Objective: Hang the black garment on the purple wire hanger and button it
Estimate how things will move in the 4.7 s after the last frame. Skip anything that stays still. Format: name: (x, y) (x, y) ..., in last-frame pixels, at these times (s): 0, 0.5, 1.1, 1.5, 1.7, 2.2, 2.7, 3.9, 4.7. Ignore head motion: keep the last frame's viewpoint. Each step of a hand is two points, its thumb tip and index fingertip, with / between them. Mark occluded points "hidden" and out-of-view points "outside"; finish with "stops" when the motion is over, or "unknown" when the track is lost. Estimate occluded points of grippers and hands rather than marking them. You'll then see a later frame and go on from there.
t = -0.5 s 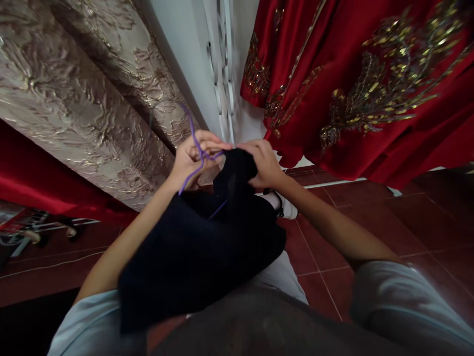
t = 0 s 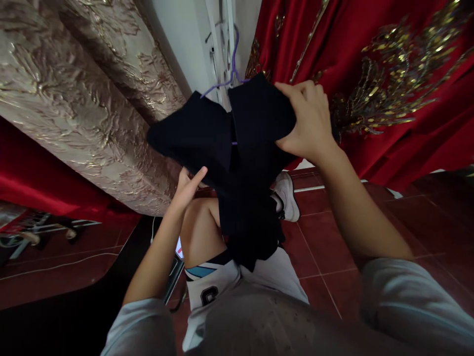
black garment: (241, 163) (240, 167) (241, 167) (243, 165) (242, 165) (242, 166) (238, 170) (256, 200) (236, 189)
purple wire hanger: (231, 91) (238, 104) stops
left hand: (207, 169)/(200, 160) (209, 191)/(198, 182) (240, 206)/(240, 211) (239, 203)/(240, 205) (237, 203)/(239, 203) (237, 205)/(241, 205) (246, 194)/(247, 197) (246, 168)/(246, 168) (180, 166)/(181, 165)
right hand: (274, 133)/(278, 85) (239, 193)/(241, 190) (244, 186)/(244, 198) (235, 189)/(241, 196) (242, 201)/(250, 196) (243, 203)/(246, 208) (234, 91)/(239, 117) (241, 192)/(249, 174) (252, 140)/(262, 150)

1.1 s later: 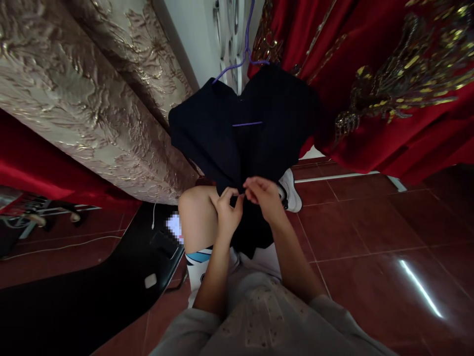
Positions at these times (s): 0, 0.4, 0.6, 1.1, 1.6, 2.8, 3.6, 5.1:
black garment: (244, 153) (246, 151) (246, 151) (246, 152) (241, 156) (260, 189) (237, 177) (263, 145)
purple wire hanger: (244, 79) (244, 79) (244, 79) (244, 79) (244, 79) (244, 79) (244, 79) (242, 61)
left hand: (241, 195)/(241, 200) (240, 192)/(242, 194) (239, 192)/(241, 192) (239, 194)/(242, 194) (248, 183)/(249, 186) (251, 154)/(250, 154) (178, 152)/(180, 151) (209, 97)/(200, 87)
right hand: (247, 174)/(246, 187) (238, 177)/(243, 184) (244, 190)/(253, 185) (245, 192)/(248, 197) (241, 57)/(245, 93) (243, 180)/(253, 161) (257, 124)/(267, 135) unknown

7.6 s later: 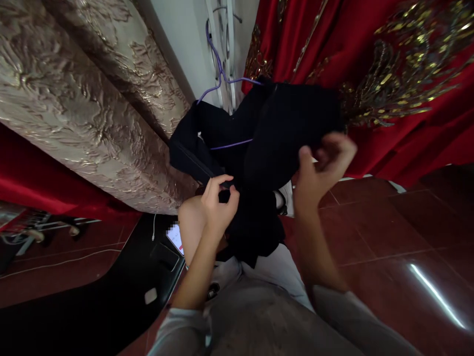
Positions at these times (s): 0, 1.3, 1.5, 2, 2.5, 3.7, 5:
black garment: (252, 163) (233, 157) (235, 160) (229, 166) (249, 203) (247, 181) (259, 152)
purple wire hanger: (224, 101) (224, 101) (224, 101) (224, 101) (224, 101) (224, 101) (223, 85)
left hand: (231, 187)/(232, 181) (242, 190)/(243, 192) (238, 175)/(240, 170) unknown
right hand: (299, 150)/(312, 144) (243, 116)/(242, 144) (244, 84)/(237, 126) (230, 157)/(232, 171) (245, 188)/(253, 178) (268, 129)/(275, 140) (341, 73)/(300, 90)

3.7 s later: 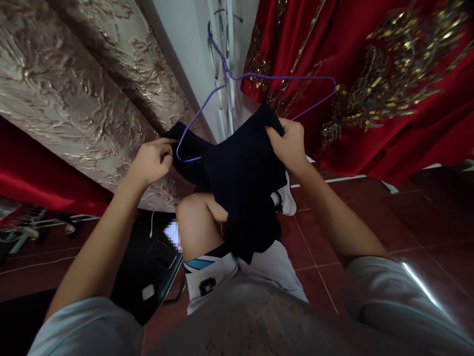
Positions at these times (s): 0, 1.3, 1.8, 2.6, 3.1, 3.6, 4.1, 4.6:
black garment: (244, 178) (256, 150) (235, 195) (234, 153) (235, 164) (244, 160) (241, 165) (245, 171)
purple wire hanger: (241, 101) (223, 85) (179, 141) (250, 77) (241, 91) stops
left hand: (170, 161)/(169, 164) (187, 112)/(182, 118) (188, 116)/(186, 122) (188, 150)/(201, 150) (205, 181)/(200, 173) (227, 197)/(222, 189) (243, 193)/(243, 198) (240, 119)/(237, 122)
right hand: (265, 128)/(272, 139) (334, 77)/(297, 92) (257, 159)/(244, 147) (278, 120)/(293, 89) (254, 155)/(270, 125) (242, 192)/(246, 206) (249, 135)/(245, 149) (245, 128)/(248, 144)

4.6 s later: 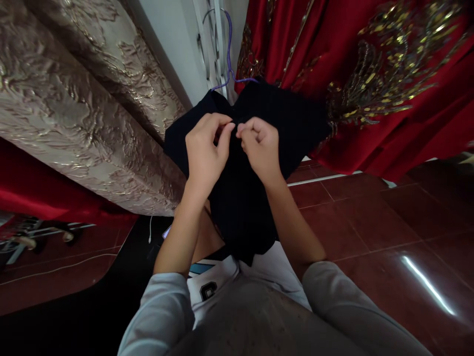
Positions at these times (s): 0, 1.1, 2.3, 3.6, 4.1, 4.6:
black garment: (241, 173) (240, 172) (232, 198) (251, 171) (254, 154) (242, 193)
purple wire hanger: (232, 85) (232, 85) (232, 85) (225, 87) (237, 77) (195, 120)
left hand: (232, 120)/(230, 123) (201, 158)/(200, 163) (178, 180)/(175, 178) (174, 104)/(180, 113) (175, 123)/(177, 128) (206, 123)/(214, 125)
right hand: (238, 129)/(242, 145) (237, 184)/(238, 195) (248, 147)/(243, 143) unknown

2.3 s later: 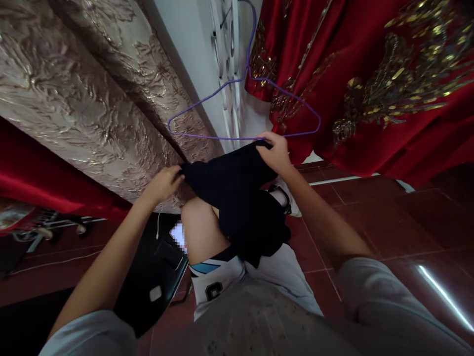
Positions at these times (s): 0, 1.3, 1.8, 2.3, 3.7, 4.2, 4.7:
black garment: (241, 198) (261, 171) (266, 153) (254, 193) (252, 170) (247, 161) (238, 161)
purple wire hanger: (244, 104) (236, 87) (249, 77) (206, 121) (224, 97) stops
left hand: (187, 178)/(184, 177) (187, 102)/(191, 112) (187, 121)/(188, 126) (220, 121)/(227, 124) (208, 146)/(199, 148) (232, 187)/(216, 180) (245, 190)/(244, 194)

